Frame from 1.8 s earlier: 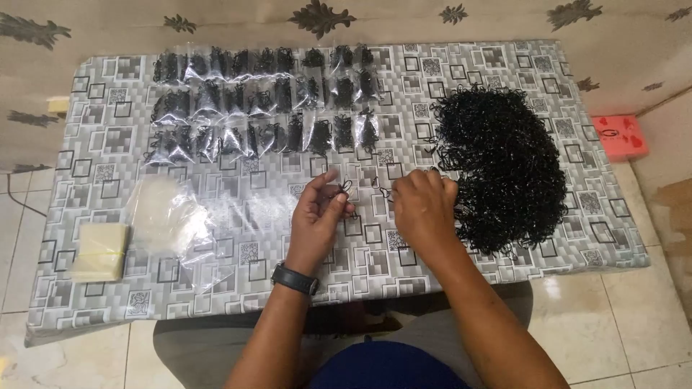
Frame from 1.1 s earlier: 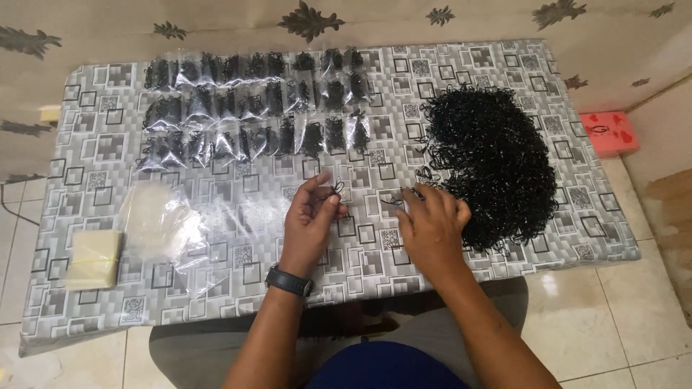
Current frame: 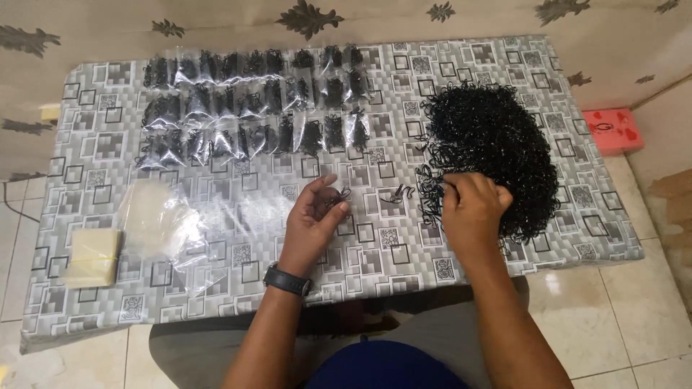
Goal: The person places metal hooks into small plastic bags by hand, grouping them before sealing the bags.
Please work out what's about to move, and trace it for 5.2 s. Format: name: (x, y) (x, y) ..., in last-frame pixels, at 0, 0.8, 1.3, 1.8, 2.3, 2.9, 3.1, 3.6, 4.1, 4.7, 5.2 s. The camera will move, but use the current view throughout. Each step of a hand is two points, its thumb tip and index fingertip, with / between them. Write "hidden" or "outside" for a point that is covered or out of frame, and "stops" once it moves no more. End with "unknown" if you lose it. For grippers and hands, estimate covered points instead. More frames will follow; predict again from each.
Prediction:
small clear plastic bag of black hooks: (333, 200) (345, 202) (347, 201) (348, 200) (348, 197) (347, 194) (347, 195) (347, 192) stops
left hand: (346, 207)/(332, 177) (354, 215)/(351, 182) (356, 217)/(353, 184) (357, 217)/(353, 184) (356, 214)/(351, 182) (351, 204)/(348, 184) (353, 206)/(349, 188) (350, 207)/(345, 184) (347, 205)/(342, 182) stops
right hand: (447, 187)/(444, 183) (371, 184)/(368, 173) (368, 189)/(364, 185) (367, 192)/(362, 188) (379, 181)/(367, 174) (380, 210)/(378, 200) stops

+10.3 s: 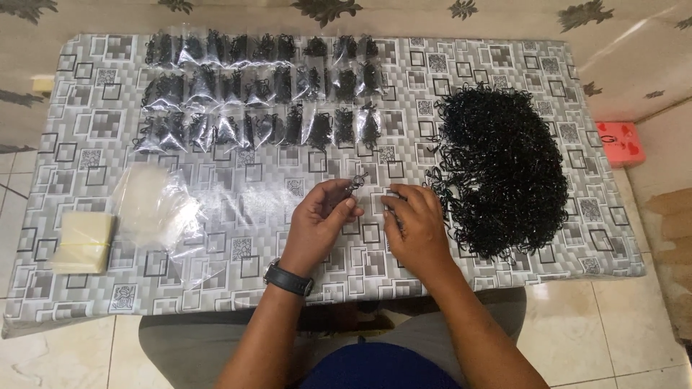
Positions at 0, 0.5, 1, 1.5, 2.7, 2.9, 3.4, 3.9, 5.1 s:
left hand: (352, 203)/(350, 181) (351, 202)/(349, 182) (351, 203)/(349, 182) (349, 202)/(347, 180) (354, 202)/(354, 185) (348, 204)/(345, 181) (347, 207)/(336, 179) (350, 205)/(346, 184) (331, 193)/(329, 180)
right hand: (388, 212)/(383, 200) (389, 212)/(383, 199) (389, 211)/(383, 200) (389, 213)/(384, 200) (388, 214)/(385, 207) (383, 213)/(383, 209) (379, 213)/(384, 210) (408, 210)/(403, 200) (348, 250)/(345, 224)

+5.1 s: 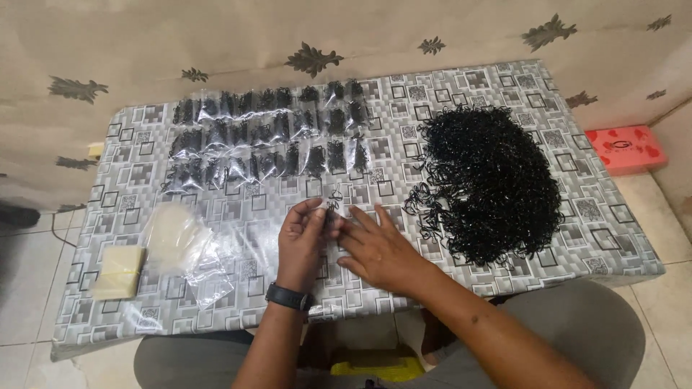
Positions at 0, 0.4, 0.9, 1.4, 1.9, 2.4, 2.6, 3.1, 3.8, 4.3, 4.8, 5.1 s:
small clear plastic bag of black hooks: (328, 211) (331, 212) (310, 210) (338, 218) (389, 217) (365, 203) (382, 214) (388, 211) (386, 213) (383, 209) (366, 206) (364, 207)
left hand: (321, 212)/(320, 202) (319, 213)/(326, 207) (293, 206)/(309, 203) (326, 209)/(335, 202) (376, 211)/(380, 205) (366, 210)/(359, 187) (382, 226)/(381, 195) (384, 225)/(383, 194) (382, 226)/(383, 193) (380, 222)/(375, 189) (369, 214)/(362, 194) (372, 216)/(364, 194)
right hand: (338, 263)/(336, 240) (402, 218)/(401, 206) (360, 250)/(358, 225) (431, 204)/(426, 199) (404, 197)/(402, 188) (428, 183)/(423, 177) (412, 188)/(409, 181) (402, 200)/(398, 195) (400, 201)/(393, 196) (415, 195)/(403, 190) (419, 224)/(415, 217) (433, 217)/(429, 209)

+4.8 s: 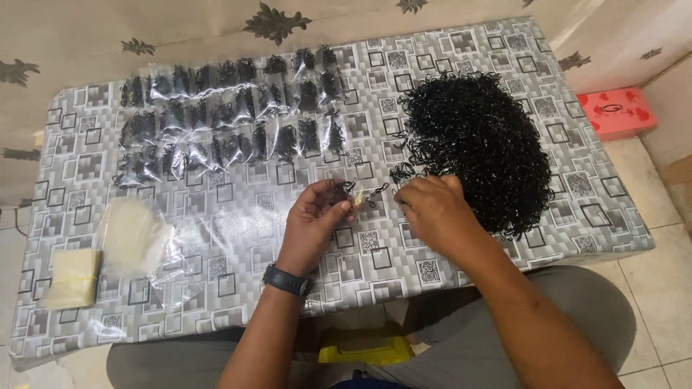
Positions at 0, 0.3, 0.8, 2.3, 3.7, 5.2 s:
small clear plastic bag of black hooks: (344, 196) (341, 197) (341, 195) (363, 208) stops
left hand: (347, 205)/(340, 181) (350, 206)/(341, 182) (348, 206)/(341, 181) (368, 221)/(368, 190) (367, 220)/(366, 190) (363, 218)/(362, 188)
right hand: (403, 210)/(398, 204) (418, 202)/(414, 194) (446, 205)/(439, 185) (388, 189)/(380, 187) (379, 190)/(370, 182) (381, 199)/(375, 193)

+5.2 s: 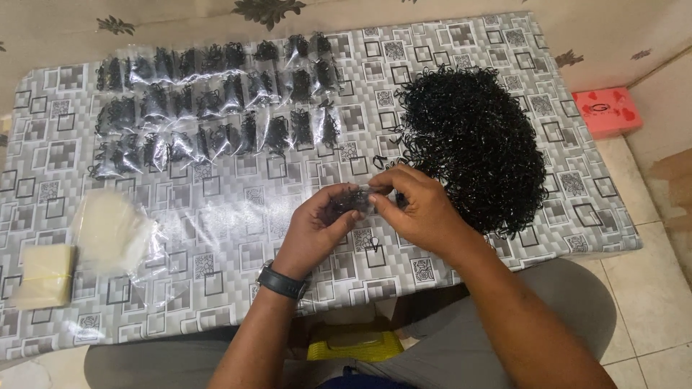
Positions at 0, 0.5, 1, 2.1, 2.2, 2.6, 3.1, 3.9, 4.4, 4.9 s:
small clear plastic bag of black hooks: (353, 202) (352, 203) (351, 201) (350, 200) (351, 199) (349, 199) (349, 199) (323, 200) (351, 208) (336, 204)
left hand: (356, 216)/(356, 185) (358, 216)/(358, 185) (357, 215)/(356, 187) (352, 211)/(351, 183) (352, 211)/(351, 183) (352, 210)/(350, 183) (359, 212)/(353, 179) (340, 210)/(329, 184) (358, 223)/(354, 189) (350, 219)/(341, 182)
right hand: (375, 197)/(370, 191) (370, 200)/(363, 196) (370, 197)/(366, 196) (371, 196)/(365, 192) (371, 197)/(365, 192) (371, 194)/(365, 192) (372, 190)/(364, 183) (374, 209)/(366, 207) (368, 189)/(360, 184) (379, 187)/(368, 180)

